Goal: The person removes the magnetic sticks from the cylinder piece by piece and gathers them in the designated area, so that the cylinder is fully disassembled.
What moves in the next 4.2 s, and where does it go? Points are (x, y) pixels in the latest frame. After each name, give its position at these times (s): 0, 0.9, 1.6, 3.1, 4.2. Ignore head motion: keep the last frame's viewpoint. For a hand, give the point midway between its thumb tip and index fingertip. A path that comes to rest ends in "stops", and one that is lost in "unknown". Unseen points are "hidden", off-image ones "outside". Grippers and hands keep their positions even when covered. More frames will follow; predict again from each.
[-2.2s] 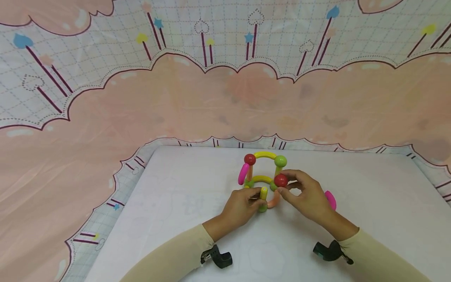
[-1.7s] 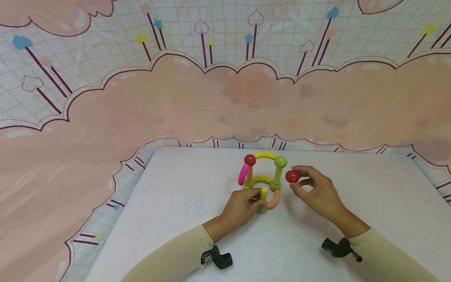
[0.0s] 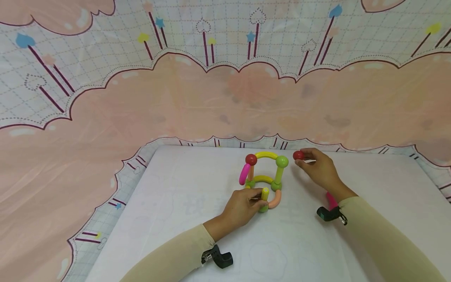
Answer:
right hand: (294, 156) (291, 153) (290, 155) (295, 158) (258, 194)

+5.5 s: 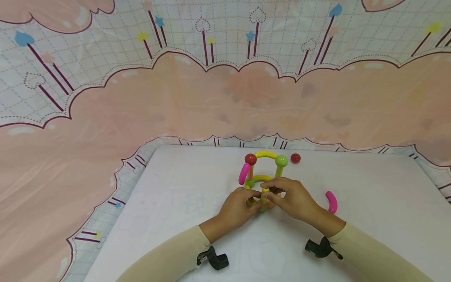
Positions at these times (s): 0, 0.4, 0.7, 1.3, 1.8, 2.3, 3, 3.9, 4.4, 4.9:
straight yellow magnetic stick: (264, 196) (264, 196) (264, 195) (265, 195) (268, 194) (275, 187) (293, 184) (314, 187) (329, 189) (342, 192)
right hand: (258, 193) (258, 193) (258, 193) (261, 189) (267, 187) (279, 185) (300, 187) (321, 190) (335, 191) (346, 194)

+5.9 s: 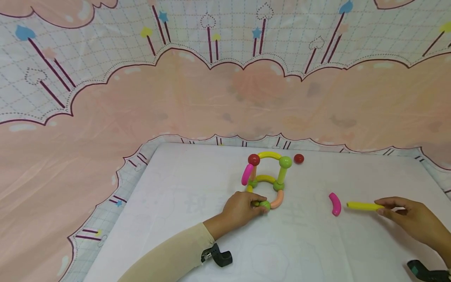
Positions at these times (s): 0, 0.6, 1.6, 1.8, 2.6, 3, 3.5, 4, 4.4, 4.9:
straight yellow magnetic stick: (364, 206) (368, 213) stops
curved pink magnetic stick: (247, 174) (247, 174) (247, 174) (247, 174) (247, 174) (247, 174) (247, 174) (247, 174) (250, 179) (251, 183)
left hand: (262, 206) (262, 206) (262, 206) (263, 206) (253, 210) (240, 203) (242, 189) (245, 191) (245, 193) (244, 195)
right hand: (371, 205) (375, 212) (373, 210) (366, 203) (318, 194) (299, 192) (278, 197) (274, 197) stops

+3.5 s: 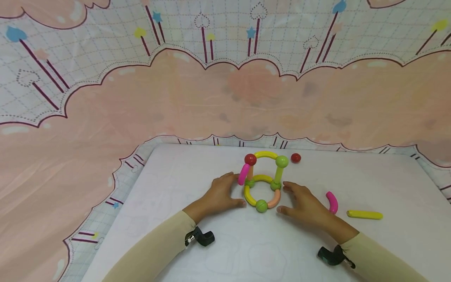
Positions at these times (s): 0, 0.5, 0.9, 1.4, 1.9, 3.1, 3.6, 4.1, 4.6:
curved pink magnetic stick: (243, 174) (243, 174) (247, 179) (248, 183) (252, 186) (270, 194) (270, 195) (270, 195) (270, 198)
curved yellow magnetic stick: (266, 154) (266, 154) (263, 155) (260, 155) (258, 157) (252, 166) stops
left hand: (239, 189) (242, 191) (242, 193) (242, 195) (242, 198) (247, 211) (245, 191) (256, 186) (258, 184)
right hand: (275, 196) (271, 196) (270, 195) (269, 194) (272, 194) (278, 189) (273, 192) (266, 199) (263, 201)

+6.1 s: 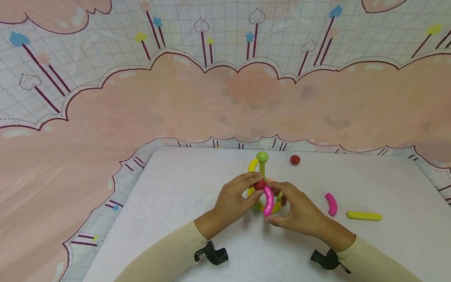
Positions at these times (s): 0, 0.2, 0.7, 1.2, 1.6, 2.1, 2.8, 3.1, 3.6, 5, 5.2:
curved pink magnetic stick: (270, 201) (270, 201) (282, 197) (299, 195) (311, 194) (322, 196) (325, 202) (325, 203) (326, 204) (324, 201) (324, 201)
right hand: (262, 202) (263, 202) (274, 199) (291, 197) (303, 196) (312, 198) (317, 205) (317, 205) (317, 206) (302, 198) (295, 195)

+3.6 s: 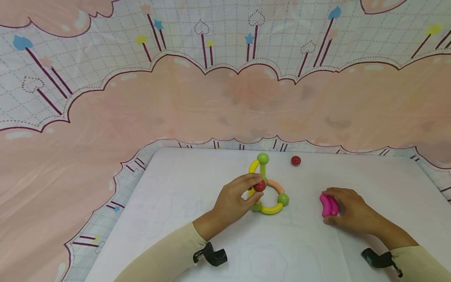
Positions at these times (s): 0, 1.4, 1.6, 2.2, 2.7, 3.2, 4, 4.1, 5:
left hand: (258, 187) (255, 185) (253, 184) (245, 177) (247, 172) (250, 175) (250, 178) (250, 178) (246, 172)
right hand: (318, 207) (302, 199) (296, 196) (278, 178) (260, 169) (253, 171) stops

